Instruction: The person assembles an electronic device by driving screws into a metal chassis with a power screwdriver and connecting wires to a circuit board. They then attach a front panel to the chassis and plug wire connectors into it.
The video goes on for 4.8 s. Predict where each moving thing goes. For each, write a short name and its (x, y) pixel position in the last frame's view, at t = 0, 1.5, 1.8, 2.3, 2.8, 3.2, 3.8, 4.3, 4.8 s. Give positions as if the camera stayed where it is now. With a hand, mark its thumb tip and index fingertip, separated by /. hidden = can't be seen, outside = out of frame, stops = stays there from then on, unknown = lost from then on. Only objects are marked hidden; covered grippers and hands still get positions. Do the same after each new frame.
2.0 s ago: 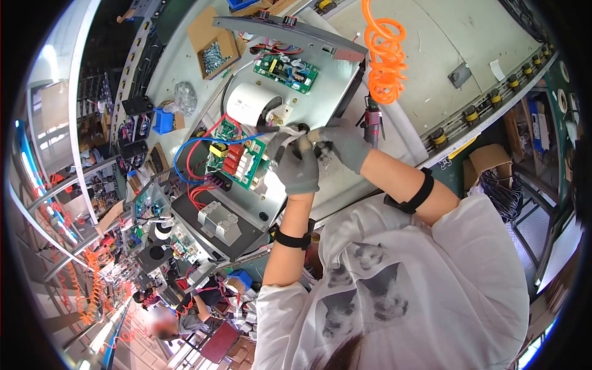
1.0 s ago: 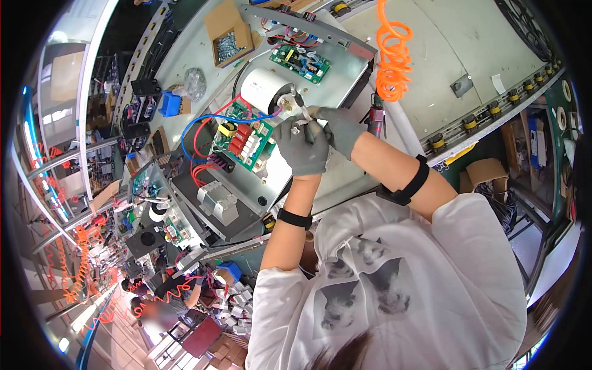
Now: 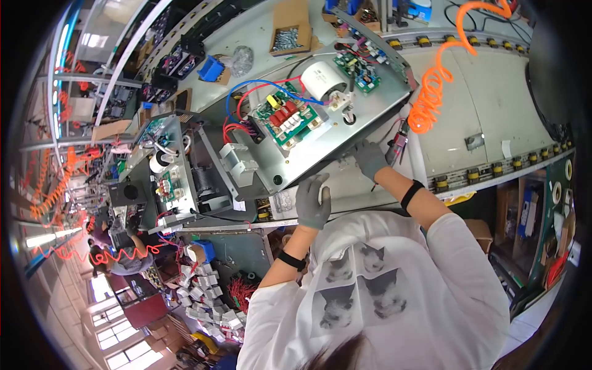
black sleeved cable with white connector: hidden (377, 189) (331, 167) (332, 171) (329, 174) (330, 174) (324, 175) (307, 178) (290, 180)
left hand: (326, 187)/(326, 174) (343, 199)/(335, 198) (295, 199)/(289, 191) (299, 198)/(283, 181) stops
right hand: (358, 162)/(355, 153) (434, 137)/(419, 137) (324, 188)/(324, 178) (293, 179)/(291, 176) (294, 179)/(290, 174) (294, 179)/(290, 175) (295, 184)/(288, 179) (293, 179)/(286, 175) (289, 172)/(283, 173)

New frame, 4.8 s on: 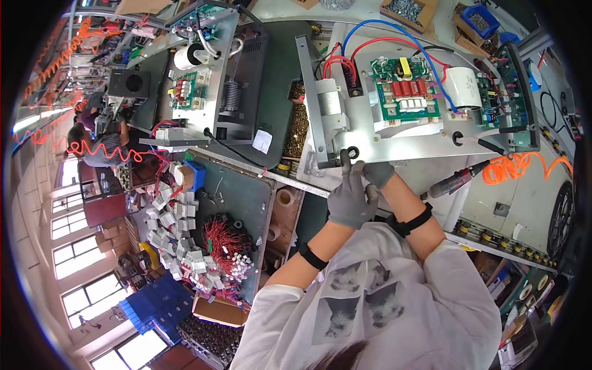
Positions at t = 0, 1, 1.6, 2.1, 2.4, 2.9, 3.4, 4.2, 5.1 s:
black sleeved cable with white connector: (352, 154) (344, 147) (407, 139) (483, 134) (448, 129) (432, 134) (425, 118) (423, 116) (408, 142)
left hand: (367, 185)/(357, 159) (339, 154)/(342, 134) (508, 200)/(522, 175) (425, 140)/(421, 135) (371, 159)/(374, 146) (363, 157)/(368, 138) (369, 146)/(371, 136) (368, 150)/(370, 139) (466, 152)/(461, 133)
right hand: (356, 144)/(347, 141) (366, 163)/(366, 153) (429, 200)/(432, 160) (538, 109)/(540, 101) (516, 116)/(518, 119) (498, 129)/(497, 124) (501, 128)/(498, 118) (492, 132)/(494, 125) (480, 146)/(482, 141)

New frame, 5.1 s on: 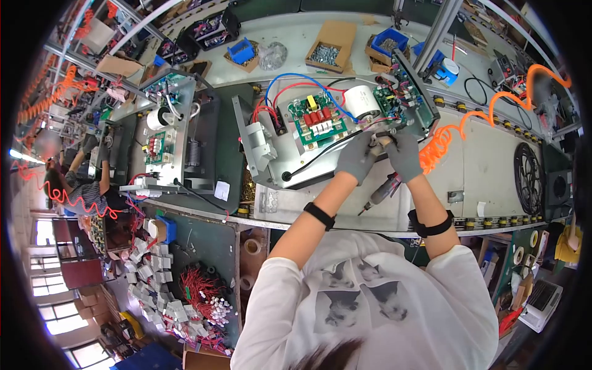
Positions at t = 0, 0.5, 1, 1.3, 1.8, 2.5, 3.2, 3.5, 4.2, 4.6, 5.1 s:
metal chassis with circuit boards: (335, 123) (335, 123) (335, 123) (335, 123) (329, 125) (432, 159) (413, 154) (392, 144) (348, 116) (338, 125) (338, 125)
white cable with black end and ring lug: (383, 136) (400, 124) (394, 133) (404, 138) (393, 124) stops
black ring with red twisted wire: hidden hidden hidden hidden hidden hidden (197, 128) (231, 165) (261, 220) (324, 234) (356, 216)
white work tray: (328, 185) (328, 185) (328, 185) (328, 185) (304, 180) (384, 162) (373, 149) (357, 146) (334, 168) (339, 182) (339, 182)
left hand: (376, 149)/(370, 137) (374, 147)/(368, 139) (371, 147)/(369, 140) (329, 194)/(328, 181) (283, 188)/(282, 173) (281, 168)/(280, 162) (198, 130)/(200, 129) (222, 155)/(227, 151) (264, 226)/(263, 213) (322, 246)/(322, 228) (355, 218)/(346, 190)
right hand: (384, 138)/(386, 134) (400, 122)/(398, 118) (385, 141)/(389, 137) (404, 146)/(406, 145) (397, 150)/(389, 148) (455, 163)/(451, 163) (455, 189)/(448, 189) (436, 153)/(428, 153) (386, 140)/(381, 146) (332, 240)/(318, 217) (363, 224)/(357, 207)

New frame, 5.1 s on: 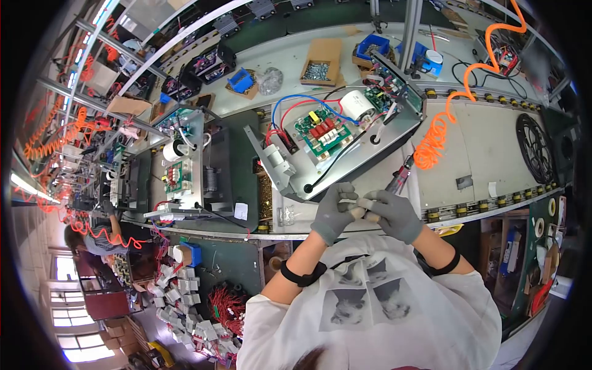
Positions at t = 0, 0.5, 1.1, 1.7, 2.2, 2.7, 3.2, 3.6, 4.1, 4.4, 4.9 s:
red power screwdriver: (400, 179) (400, 179) (400, 179) (400, 179) (400, 179) (399, 177) (430, 189) (418, 209) (424, 205) (432, 194) (427, 162)
white cable with black end and ring lug: (386, 120) (386, 120) (386, 120) (391, 144) (393, 125) stops
white capacitor lead with black end: (333, 155) (333, 155) (333, 155) (341, 159) (346, 161) (350, 145) stops
black ring with red twisted wire: (363, 209) (411, 123) (379, 146) (379, 144) stops
left hand: (362, 212)/(351, 188) (355, 192)/(354, 179) (350, 182)/(352, 174) (378, 133)/(378, 120) (325, 161)/(340, 159) (328, 180)/(330, 168) (270, 200)/(269, 197) (273, 206)/(272, 200) (259, 195)/(258, 188) (283, 215)/(286, 208) (354, 192)/(355, 181)
right hand: (370, 215)/(361, 200) (409, 125)/(413, 105) (378, 143)/(381, 135) (379, 144)/(379, 137) (381, 132)/(388, 129) (383, 182)/(391, 182) (416, 188)/(426, 180) (404, 208)/(414, 196) (410, 208)/(418, 196) (426, 193)/(428, 175) (439, 155)/(432, 136)

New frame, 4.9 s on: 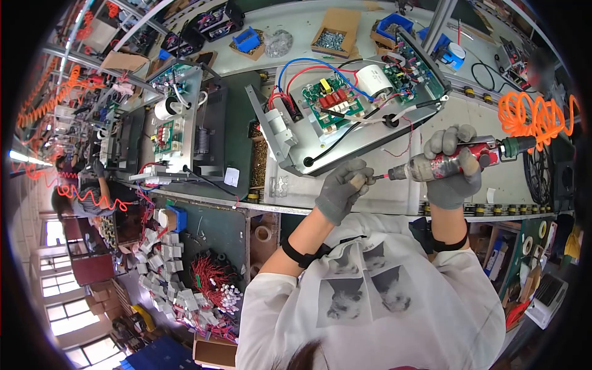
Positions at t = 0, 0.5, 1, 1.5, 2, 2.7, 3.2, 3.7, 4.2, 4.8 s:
red power screwdriver: (453, 161) (451, 140) (449, 135) (447, 127) (380, 85) (325, 85) (310, 83) (308, 78) (402, 107) (474, 122)
white capacitor lead with black end: (361, 120) (361, 120) (355, 121) (367, 118) (339, 132) (337, 127) (336, 130) hidden hidden (340, 134)
small brass screw: (373, 179) (374, 168) (374, 156) (376, 147) (316, 121) hidden hidden hidden hidden hidden
left hand: (361, 175)/(363, 162) (365, 164)/(365, 156) (341, 135)/(339, 129) (360, 117)/(358, 110) (334, 132)/(336, 143) (341, 130)/(341, 138) (339, 131)/(338, 139) (338, 139)/(333, 138) (340, 148)/(329, 134) (366, 135)/(367, 126)
right hand: (467, 157)/(462, 134) (457, 137)/(451, 120) (462, 131)/(456, 114) (470, 119)/(465, 103) (379, 84)/(374, 69) (314, 96)/(313, 81) (305, 95)/(307, 86) (302, 98)/(303, 86) (400, 98)/(404, 82) (470, 118)/(472, 100)

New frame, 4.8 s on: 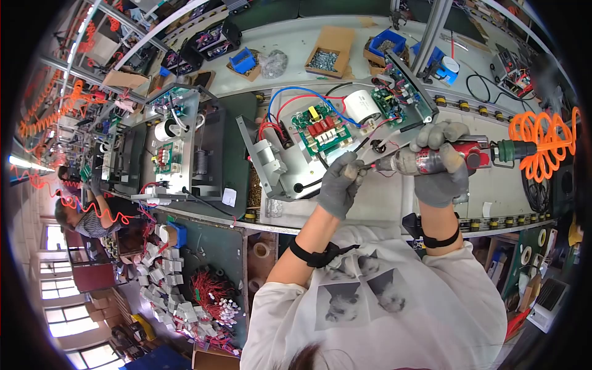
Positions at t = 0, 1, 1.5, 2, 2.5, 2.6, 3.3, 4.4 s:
red power screwdriver: (449, 158) (497, 173) (447, 122) (381, 97) (353, 91) (349, 87) (338, 87) (470, 248)
white cable with black end and ring lug: (400, 130) (420, 123) (366, 162) (368, 161) (367, 160) (369, 158) (370, 148) (358, 160)
small brass screw: (365, 168) (428, 156) (378, 130) hidden hidden hidden hidden hidden
left hand: (350, 165)/(352, 155) (417, 126)/(413, 117) (354, 142)/(360, 147) (350, 143)/(358, 148) (351, 142)/(358, 147) (351, 142)/(358, 146) (351, 145)/(352, 147) (402, 174)/(389, 156)
right hand: (447, 152)/(450, 133) (516, 170)/(519, 154) (455, 110)/(457, 96) (353, 98)/(361, 85) (331, 107)/(334, 94) (325, 105)/(328, 91) (318, 103)/(321, 94) (455, 241)/(459, 240)

